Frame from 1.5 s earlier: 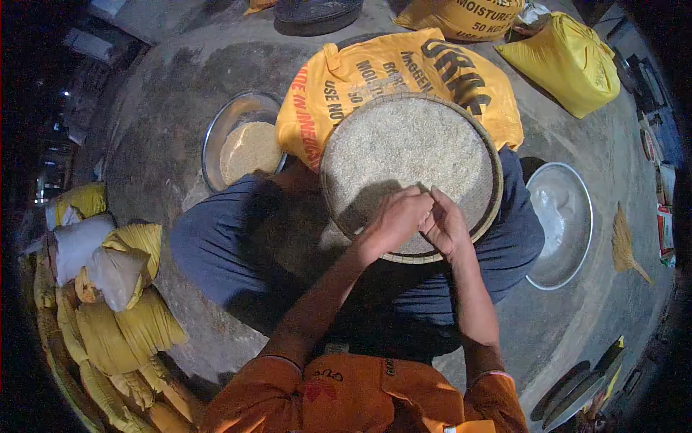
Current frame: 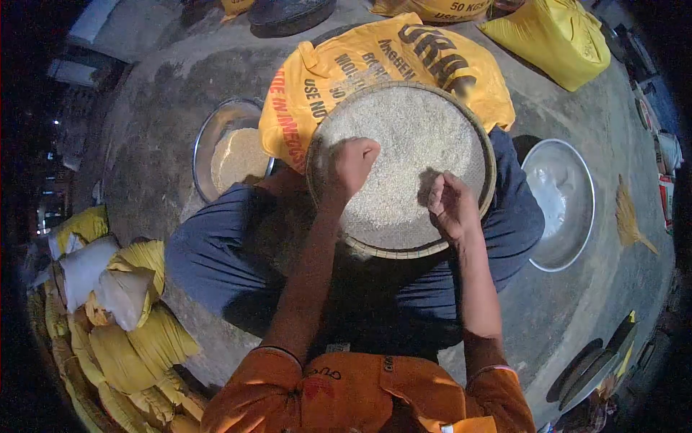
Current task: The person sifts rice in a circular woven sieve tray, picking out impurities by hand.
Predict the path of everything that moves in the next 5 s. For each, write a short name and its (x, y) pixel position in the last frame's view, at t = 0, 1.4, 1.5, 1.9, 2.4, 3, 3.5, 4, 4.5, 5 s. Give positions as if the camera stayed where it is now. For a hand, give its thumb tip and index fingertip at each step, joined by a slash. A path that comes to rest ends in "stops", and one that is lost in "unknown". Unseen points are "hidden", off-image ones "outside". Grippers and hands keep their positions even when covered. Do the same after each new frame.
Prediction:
left hand: (375, 152)/(375, 150) (384, 159)/(385, 158) (393, 164)/(390, 166) (390, 149)/(388, 148) (424, 122)/(423, 121) (371, 145)/(371, 141) (396, 152)/(396, 152) (380, 147)/(378, 146) (439, 188)/(441, 194) (441, 190)/(441, 191)
right hand: (447, 174)/(440, 179) (442, 174)/(435, 181) (436, 176)/(429, 184) (441, 178)/(434, 184) (447, 174)/(440, 181) (462, 173)/(454, 179) (458, 173)/(452, 179) (456, 173)/(449, 180) (450, 172)/(438, 180) (450, 174)/(438, 179)

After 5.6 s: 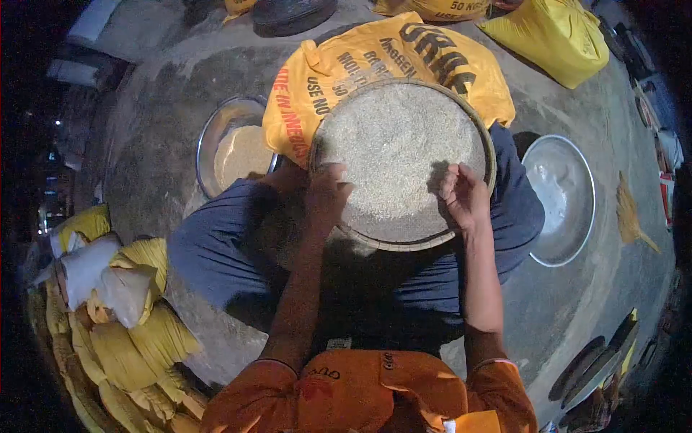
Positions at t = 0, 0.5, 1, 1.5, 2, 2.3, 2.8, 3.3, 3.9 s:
left hand: (350, 186)/(341, 172) (405, 167)/(399, 135) (356, 177)/(363, 176) (358, 150)/(349, 139) (378, 181)/(376, 179) (386, 188)/(387, 182) (374, 176)/(371, 176) (416, 187)/(413, 186) (364, 170)/(350, 158)
right hand: (464, 164)/(452, 168) (456, 163)/(448, 167) (466, 163)/(457, 165) (465, 163)/(455, 166) (456, 161)/(447, 165) (454, 164)/(443, 168) (451, 165)/(441, 170) (423, 175)/(413, 183) (442, 168)/(433, 174)

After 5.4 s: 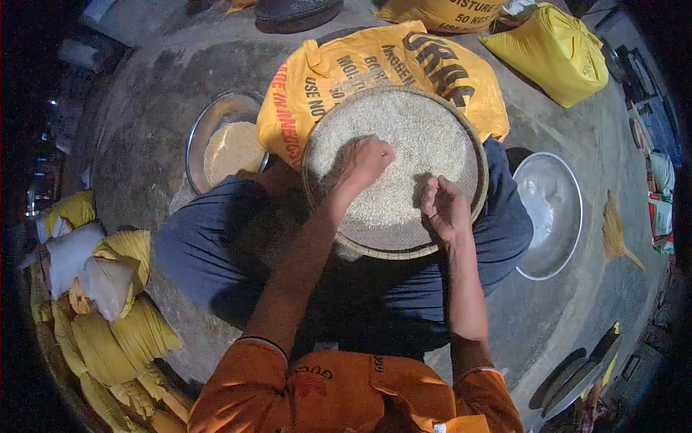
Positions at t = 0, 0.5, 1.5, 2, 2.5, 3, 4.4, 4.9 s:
left hand: (388, 156)/(386, 154) (371, 156)/(370, 157) (343, 140)/(338, 129) (358, 168)/(370, 163) (368, 110)/(373, 104) (352, 156)/(351, 156) (353, 153)/(352, 151) (375, 161)/(383, 158)

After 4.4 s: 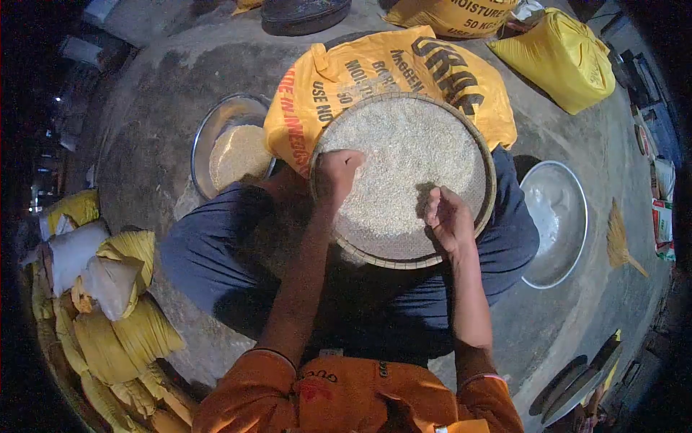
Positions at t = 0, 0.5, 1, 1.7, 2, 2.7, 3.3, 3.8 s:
left hand: (362, 161)/(361, 159) (384, 170)/(392, 167) (389, 176)/(396, 171) (380, 167)/(380, 160) (438, 209)/(438, 203) (445, 179)/(447, 172) (378, 144)/(374, 145) (396, 170)/(396, 167)
right hand: (443, 189)/(434, 192) (446, 188)/(436, 193) (446, 188)/(436, 193) (442, 189)/(432, 193) (445, 190)/(433, 192) (472, 190)/(463, 192) stops

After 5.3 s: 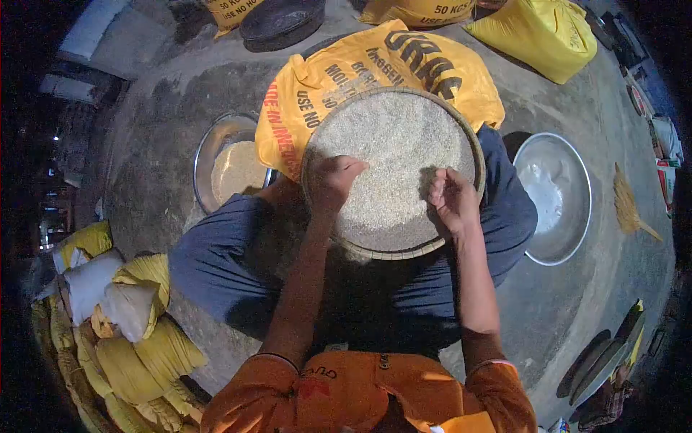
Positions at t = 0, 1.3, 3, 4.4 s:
left hand: (362, 172)/(362, 169) (367, 192)/(363, 190) (285, 228)/(293, 205) (354, 174)/(355, 125)
right hand: (450, 169)/(440, 173) (444, 172)/(434, 177) (359, 37)/(361, 45) unknown

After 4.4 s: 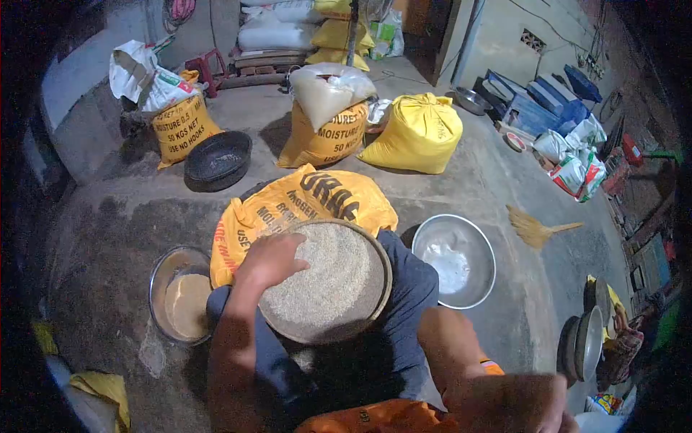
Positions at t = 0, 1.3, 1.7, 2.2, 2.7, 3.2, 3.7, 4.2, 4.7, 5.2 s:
round woven sieve tray of rice: (322, 281) (322, 283) (321, 285) (309, 268) (305, 274) (297, 272) (304, 264) (306, 281) (296, 269) (310, 277)
left hand: (306, 267)/(300, 241) (269, 314)/(259, 290) (280, 320)/(271, 317) (253, 289)/(253, 286) (251, 301)/(250, 289) (245, 309)/(242, 291) (242, 286)/(243, 287) (248, 295)/(246, 295) (245, 293)/(243, 290) (250, 293)/(248, 296)
right hand: outside (399, 232)/(394, 229) (369, 240)/(375, 239) (369, 238)/(370, 233) (364, 245)/(364, 241) (360, 242)/(362, 237) (361, 244)/(362, 240) (364, 246)/(364, 242) (363, 247)/(364, 243) (369, 254)/(370, 251)

